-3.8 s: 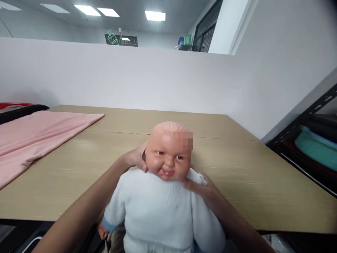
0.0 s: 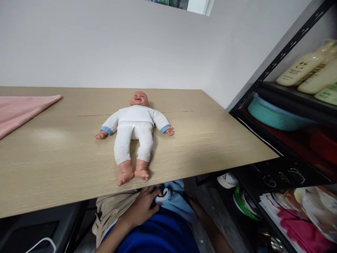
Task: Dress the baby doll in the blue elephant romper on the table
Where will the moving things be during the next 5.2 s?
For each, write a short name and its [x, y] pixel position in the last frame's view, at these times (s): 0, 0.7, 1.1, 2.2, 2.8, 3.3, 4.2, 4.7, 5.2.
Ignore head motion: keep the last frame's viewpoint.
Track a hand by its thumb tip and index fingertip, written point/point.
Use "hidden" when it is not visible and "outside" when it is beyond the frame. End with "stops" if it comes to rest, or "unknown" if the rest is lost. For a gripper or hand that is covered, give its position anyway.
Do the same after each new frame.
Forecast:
blue elephant romper: [173, 200] [159, 230] [142, 172] [127, 160] [135, 148] [136, 149] [130, 168] [126, 166] [128, 176]
left hand: [161, 204]/[163, 198] [147, 216]/[147, 157] [128, 138]/[128, 137] [124, 165]/[135, 156] [129, 136]/[131, 139] [124, 150]/[122, 153] [107, 187]/[118, 184] [123, 178]/[126, 169] [117, 171]/[117, 167]
right hand: [184, 189]/[181, 193] [161, 193]/[156, 188] [151, 153]/[158, 150] [147, 146]/[143, 149] [143, 155]/[139, 151] [141, 135]/[137, 134] [142, 188]/[127, 167] [123, 187]/[116, 161] [128, 171]/[126, 161]

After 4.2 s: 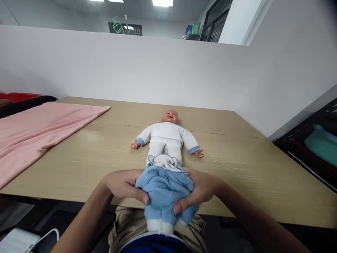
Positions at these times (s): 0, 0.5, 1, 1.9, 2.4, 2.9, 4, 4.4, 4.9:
blue elephant romper: [165, 190] [161, 187] [156, 196] [157, 187] [158, 169] [160, 163] [174, 175] [171, 176] [170, 166]
left hand: [148, 206]/[153, 204] [159, 199]/[159, 188] [147, 187]/[146, 182] [146, 185]/[147, 175] [147, 173]/[150, 165] [146, 165]/[147, 162] [162, 181]/[169, 174] [166, 171]/[172, 169] [166, 170]/[168, 169]
right hand: [180, 218]/[160, 186] [159, 209]/[151, 178] [158, 190]/[155, 178] unknown

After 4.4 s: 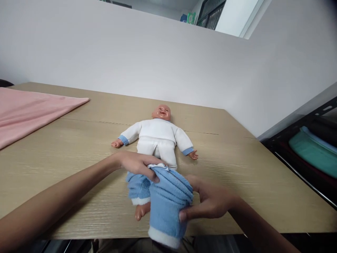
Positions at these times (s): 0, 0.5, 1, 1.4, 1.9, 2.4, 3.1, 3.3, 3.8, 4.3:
blue elephant romper: [162, 195] [161, 182] [169, 190] [172, 186] [172, 192] [174, 202] [170, 189] [172, 190] [175, 178] [166, 176]
left hand: [157, 188]/[164, 183] [155, 191]/[158, 185] [172, 179]/[175, 175] [167, 188]/[170, 177] [167, 190]/[172, 175] [166, 194]/[172, 171] [168, 185]/[172, 180] [167, 191]/[167, 188] [182, 191]/[172, 167] [152, 179]/[156, 163]
right hand: [184, 230]/[167, 208] [172, 209]/[163, 182] [178, 205]/[174, 196] [177, 188]/[173, 176] [181, 195]/[177, 185] [184, 211]/[180, 197] [184, 201]/[185, 183] [188, 196]/[186, 180] [195, 173]/[190, 168] [185, 175]/[187, 169]

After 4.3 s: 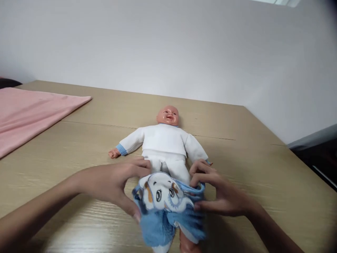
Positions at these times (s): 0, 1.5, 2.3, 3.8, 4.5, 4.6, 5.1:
blue elephant romper: [168, 209] [171, 163] [173, 172] [172, 173] [172, 174] [170, 176] [161, 174]
left hand: [149, 219]/[157, 189] [147, 147]/[153, 143] [149, 151]/[157, 143] [148, 149]/[156, 150] [150, 148]/[157, 148] [149, 150]/[148, 155] [145, 141]/[144, 147]
right hand: [194, 208]/[196, 196] [191, 150]/[187, 148] [194, 153]/[187, 149] [194, 156]/[185, 154] [193, 152]/[184, 150] [195, 152]/[188, 150] [187, 159]/[193, 164]

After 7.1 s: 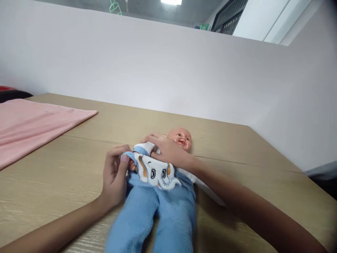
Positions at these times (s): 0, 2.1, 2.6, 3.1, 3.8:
baby doll: [166, 179] [172, 180] [169, 181] [170, 182] [172, 183]
blue elephant romper: [160, 200] [172, 199] [170, 200] [171, 202] [172, 203]
left hand: [126, 154]/[127, 154] [160, 154]/[161, 157] unknown
right hand: [151, 150]/[141, 147] [169, 151]/[176, 158] [168, 154]/[172, 160] [175, 164]/[180, 168] [187, 162]/[190, 167]

